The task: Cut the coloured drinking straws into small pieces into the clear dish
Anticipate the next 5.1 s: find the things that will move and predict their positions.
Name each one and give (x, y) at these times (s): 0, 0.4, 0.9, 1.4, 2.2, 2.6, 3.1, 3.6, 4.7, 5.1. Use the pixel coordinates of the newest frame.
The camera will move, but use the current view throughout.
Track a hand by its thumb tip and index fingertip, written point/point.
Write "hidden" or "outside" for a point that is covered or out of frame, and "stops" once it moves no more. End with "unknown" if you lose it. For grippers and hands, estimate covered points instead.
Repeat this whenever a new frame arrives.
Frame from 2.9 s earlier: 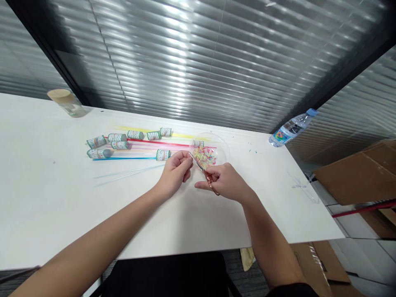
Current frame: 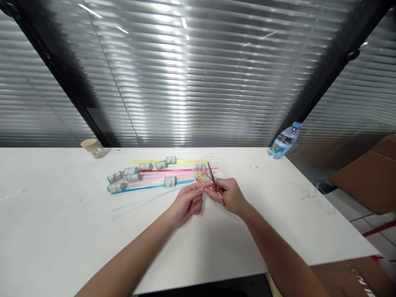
rose-gold scissors: (214, 181) (215, 183) (216, 182) (216, 182) (216, 183) (219, 182) (249, 162) (254, 160) (266, 162) (284, 169)
clear dish with straw pieces: (209, 172) (209, 172) (209, 172) (209, 172) (209, 172) (209, 172) (212, 177) (216, 180) stops
left hand: (206, 189)/(208, 190) (205, 189)/(201, 195) (206, 189)/(200, 195) (205, 189)/(209, 190) (205, 189)/(212, 185) (205, 188)/(204, 194) (206, 196)/(204, 185) (204, 197)/(203, 196) stops
right hand: (207, 191)/(221, 195) (207, 192)/(222, 196) (207, 192)/(208, 195) (208, 191)/(210, 195) (207, 192)/(215, 198) (208, 191)/(207, 192) (234, 162)/(233, 163) (239, 159)/(240, 160) (255, 155)/(253, 159) (275, 160)/(267, 169)

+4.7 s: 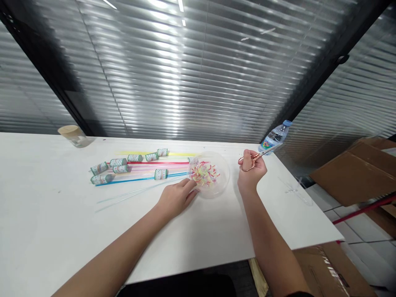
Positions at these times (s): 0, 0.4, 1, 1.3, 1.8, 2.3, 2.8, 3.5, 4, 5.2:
rose-gold scissors: (257, 158) (274, 164) (251, 155) (246, 154) (240, 155) (231, 156) (236, 185) (214, 218) (223, 215) (223, 216)
clear dish with straw pieces: (209, 174) (210, 174) (210, 174) (209, 174) (204, 179) (209, 186) (203, 191) (203, 200) stops
left hand: (195, 190)/(193, 189) (195, 191)/(193, 190) (196, 191)/(193, 190) (197, 191)/(194, 188) (198, 191)/(192, 187) (199, 200)/(195, 195) (203, 207)/(189, 190) (202, 219)/(193, 195) (202, 222)/(194, 196) (202, 222)/(193, 198)
right hand: (247, 150)/(245, 154) (266, 156)/(258, 164) (240, 150)/(239, 154) (234, 153)/(234, 156) (229, 153)/(231, 159) (222, 158)/(228, 157) (239, 193)/(239, 192) (224, 220)/(220, 222) (230, 221)/(230, 214) (232, 220)/(231, 215)

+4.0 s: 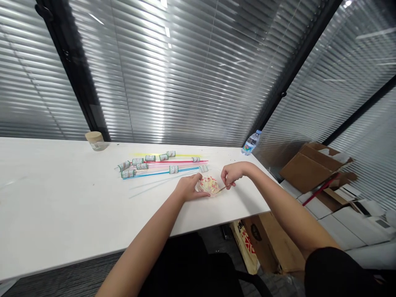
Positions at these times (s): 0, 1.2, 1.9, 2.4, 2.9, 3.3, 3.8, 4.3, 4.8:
rose-gold scissors: (224, 187) (224, 188) (224, 180) (224, 180) (225, 180) (221, 186) (225, 171) (230, 163) (229, 167)
clear dish with straw pieces: (210, 185) (210, 184) (212, 185) (211, 184) (212, 183) (211, 184) (210, 175) stops
left hand: (210, 196)/(201, 181) (210, 196)/(200, 183) (210, 197)/(200, 184) (209, 196)/(199, 184) (209, 196)/(199, 184) (209, 196)/(199, 184) (207, 190)/(196, 181) stops
right hand: (229, 189)/(228, 187) (230, 189)/(229, 188) (228, 183)/(229, 181) (227, 183)/(227, 181) (225, 183)/(226, 181) (225, 186)/(223, 186) (229, 174)/(228, 173) (230, 166)/(230, 166) (228, 168)/(230, 168)

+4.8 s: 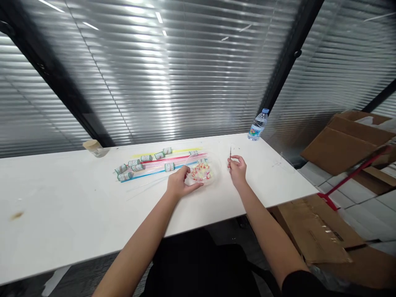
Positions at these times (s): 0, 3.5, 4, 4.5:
clear dish with straw pieces: (202, 171) outside hidden hidden
empty clear dish: hidden hidden (76, 165) (181, 215)
left hand: (202, 185)/(191, 176) outside (35, 181)/(52, 170) (145, 215)/(156, 208)

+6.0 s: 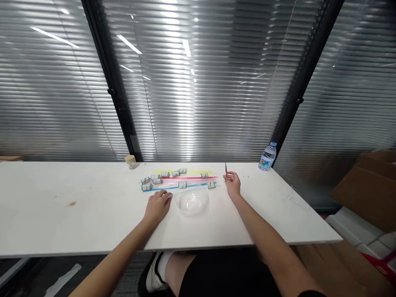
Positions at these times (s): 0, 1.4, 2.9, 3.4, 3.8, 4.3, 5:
rose-gold scissors: (226, 173) (229, 170) (239, 171) (231, 182) (214, 188) stops
empty clear dish: (193, 203) (197, 199) (199, 175) stops
pale blue straw: hidden hidden hidden (146, 186) (157, 190) stops
left hand: (169, 198)/(172, 196) (188, 189)/(184, 191) (187, 176)/(182, 178) (198, 183)/(198, 182) (191, 181)/(189, 184) (191, 181)/(189, 185) (194, 182)/(195, 180)
right hand: (224, 175)/(228, 174) (224, 170)/(228, 172) (230, 169)/(234, 170) (217, 179)/(222, 175) (210, 195)/(208, 195) stops

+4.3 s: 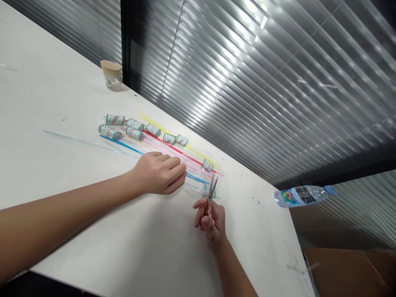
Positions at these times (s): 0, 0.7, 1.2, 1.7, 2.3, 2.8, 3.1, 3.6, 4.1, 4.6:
pale blue straw: (108, 149) (106, 150) (106, 147) (106, 147) (103, 150) (101, 151) (100, 151) (103, 153) (105, 154) (106, 155)
left hand: (184, 171)/(176, 174) (187, 178)/(191, 175) (187, 180)/(190, 175) (187, 180)/(191, 175) (187, 178)/(192, 174) (187, 178)/(192, 174) (188, 178)/(191, 174) (187, 179)/(192, 175) (186, 181)/(193, 178) (186, 182)/(193, 179)
right hand: (202, 218)/(194, 209) (200, 213)/(193, 203) (198, 212)/(193, 203) (197, 209)/(194, 204) (196, 206)/(196, 209) (198, 204)/(200, 215) (198, 205)/(198, 214) (201, 213)/(198, 215) (201, 214)/(197, 213) (198, 216)/(195, 213)

